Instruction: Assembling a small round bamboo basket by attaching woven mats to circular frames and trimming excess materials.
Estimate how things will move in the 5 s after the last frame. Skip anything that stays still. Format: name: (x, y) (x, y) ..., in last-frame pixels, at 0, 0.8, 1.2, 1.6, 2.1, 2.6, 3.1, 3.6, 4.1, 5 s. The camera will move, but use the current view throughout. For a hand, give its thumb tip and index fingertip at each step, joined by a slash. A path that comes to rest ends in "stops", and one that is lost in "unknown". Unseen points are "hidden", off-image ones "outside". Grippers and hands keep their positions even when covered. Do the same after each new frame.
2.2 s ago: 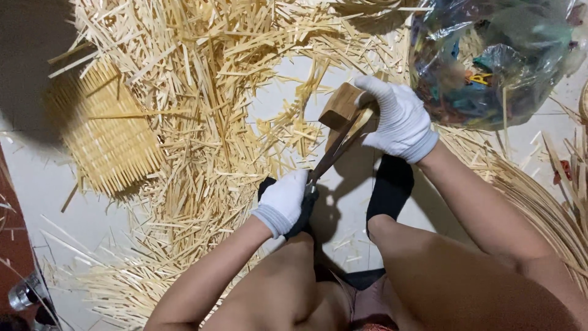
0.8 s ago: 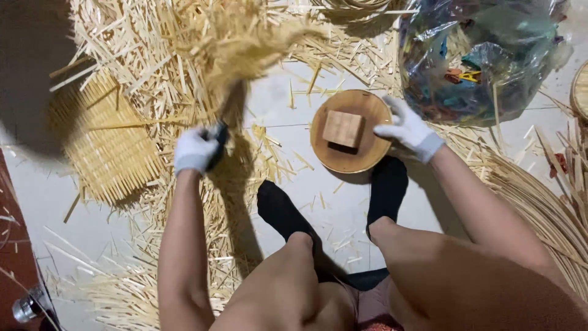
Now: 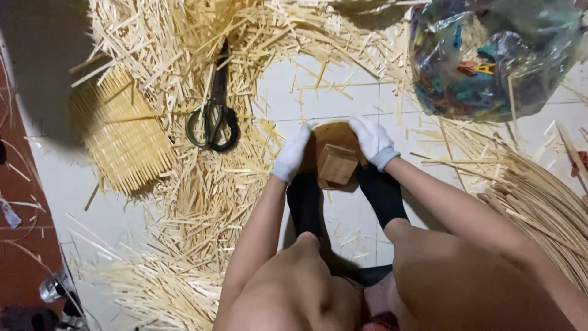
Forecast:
round wooden mold with block handle: (336, 155) (341, 159) (337, 160) (337, 158) (206, 169) (206, 177) stops
left hand: (310, 132)/(314, 128) (332, 167)/(330, 134) (341, 176)/(354, 153) (341, 175)/(355, 154) (227, 163)/(190, 150) (307, 134)/(305, 135) (303, 128)/(303, 124) (312, 128)/(309, 127) (308, 130)/(304, 129) (307, 132)/(304, 131)
right hand: (352, 125)/(351, 119) (345, 123)/(344, 121) (343, 123)/(343, 119) (343, 123)/(343, 121) (340, 124)/(337, 121) (329, 123)/(332, 120) (361, 129)/(363, 121) (335, 121)/(336, 116) (337, 123)/(340, 120) (322, 120)/(324, 117)

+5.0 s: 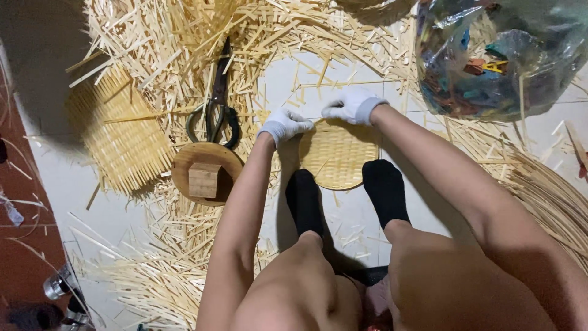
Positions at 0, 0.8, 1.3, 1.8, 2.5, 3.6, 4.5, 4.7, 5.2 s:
long thin bamboo rim strip: hidden hidden hidden hidden hidden (503, 92) (432, 88) (425, 97) (412, 113)
left hand: (312, 127)/(309, 126) (315, 124)/(311, 123) (314, 115)/(313, 113) (316, 122)/(311, 122) (307, 149)/(302, 148) (304, 137)/(300, 127) (305, 146)/(304, 129) (313, 136)/(309, 125) (314, 130)/(314, 124)
right hand: (327, 115)/(329, 112) (346, 123)/(351, 119) (346, 115)/(348, 110) (338, 118)/(339, 114) (569, 159)/(566, 155) (504, 123)/(493, 103) (352, 114)/(349, 110) (352, 116)/(353, 112) (346, 124)/(347, 116)

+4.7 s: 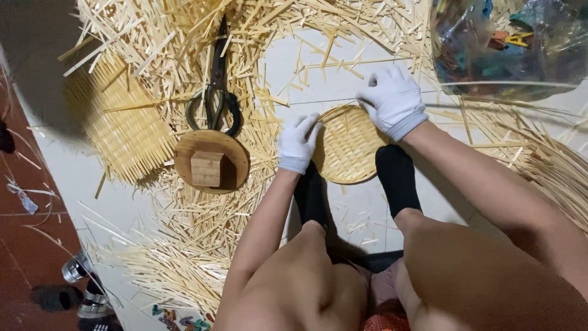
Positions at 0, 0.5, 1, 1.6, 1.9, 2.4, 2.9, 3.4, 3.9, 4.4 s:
small round woven bamboo basket: (347, 144) (348, 145) (349, 146) (347, 144) (349, 144) (344, 146) (361, 122) (360, 127) (346, 144) (348, 144)
long thin bamboo rim strip: (441, 85) (426, 101) (428, 134) (411, 136) (405, 135) (413, 110) (421, 81) (432, 57) (345, 108) (340, 108)
orange clothespin: (499, 40) (499, 40) (499, 40) outside (396, 67) (350, 96) (317, 117) (323, 150) (329, 183) (328, 183)
left hand: (319, 127)/(316, 116) (321, 121)/(320, 114) (325, 115)/(323, 111) (325, 115)/(322, 112) (328, 113)/(324, 111) (328, 114)/(323, 111) (309, 127)/(305, 127) (327, 123)/(321, 125) (315, 153)/(309, 151) (318, 130)/(313, 121)
right hand: (361, 106)/(362, 102) (355, 114)/(356, 105) (359, 110)/(361, 99) (513, 20)/(526, 16) (395, 82)/(400, 74) (340, 103)/(340, 94) (357, 83)/(351, 79) (368, 91)/(371, 84) (349, 117)/(342, 104) (348, 119)/(342, 107)

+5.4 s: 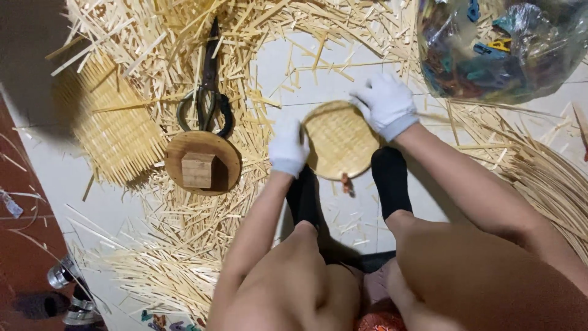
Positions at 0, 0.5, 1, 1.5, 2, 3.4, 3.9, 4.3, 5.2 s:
small round woven bamboo basket: (340, 140) (338, 144) (339, 147) (337, 139) (339, 141) (335, 155) stops
orange clothespin: (346, 184) (353, 185) (352, 187) hidden hidden hidden hidden (341, 123) (337, 122)
left hand: (308, 132)/(303, 127) (303, 146)/(315, 113) (324, 113)/(331, 101) (304, 139)/(298, 118) (304, 145)/(307, 112) (319, 128)/(307, 129) (313, 125)/(309, 128) (315, 127)/(308, 131) (323, 120)/(330, 115)
right hand: (350, 106)/(352, 98) (347, 115)/(346, 104) (344, 113)/(347, 102) (350, 111)/(346, 97) (348, 108)/(348, 102) (339, 120)/(336, 111) (342, 130)/(351, 111) (337, 129)/(343, 116) (346, 120)/(341, 114)

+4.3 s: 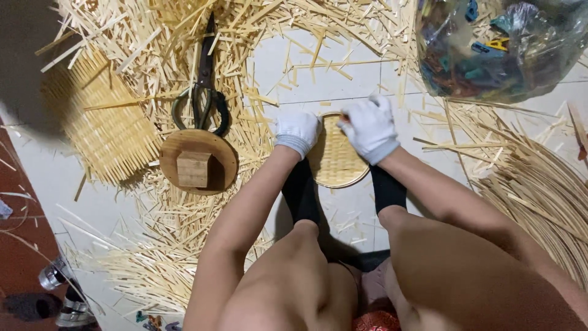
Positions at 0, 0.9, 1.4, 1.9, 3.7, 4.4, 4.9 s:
round wooden mold with block handle: (198, 163) (198, 163) (198, 163) (198, 163) (198, 163) (200, 155) (266, 141)
small round woven bamboo basket: (337, 150) (338, 148) (337, 108) (349, 111) hidden hidden hidden
orange clothespin: (344, 118) (339, 117) (375, 74) (393, 140) hidden hidden hidden
square woven bamboo mat: (102, 116) (102, 116) (102, 116) (102, 116) outside (324, 124) (328, 125)
left hand: (317, 123)/(310, 126) (325, 116)/(332, 111) (299, 100)/(298, 87) (301, 117)/(302, 111) outside (229, 153)/(186, 135) (276, 141)/(244, 115)
right hand: (339, 124)/(346, 111) (348, 115)/(344, 110) (376, 82)/(376, 77) (413, 77)/(403, 66) unknown

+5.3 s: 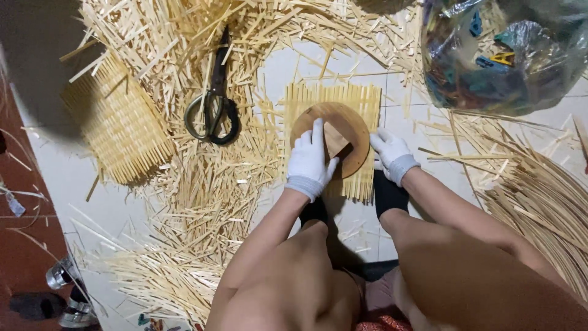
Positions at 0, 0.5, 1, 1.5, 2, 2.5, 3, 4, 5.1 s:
square woven bamboo mat: (331, 141) (332, 142) (333, 144) (318, 132) (336, 127) (336, 120) (334, 121) (334, 121) (338, 113)
left hand: (336, 162)/(317, 118) (337, 162)/(320, 117) (330, 165)/(314, 119) (215, 129)/(208, 115) (326, 165)/(336, 138) (320, 167)/(334, 135) (322, 165)/(335, 140) (316, 113)/(307, 72) (348, 171)/(339, 125)
right hand: (371, 135)/(376, 129) (371, 134)/(371, 131) (358, 132)/(349, 129) (353, 144)/(331, 141) (384, 156)/(356, 141) (361, 170)/(352, 129) (362, 169)/(352, 131) (353, 125)/(353, 63) (348, 172)/(355, 110)

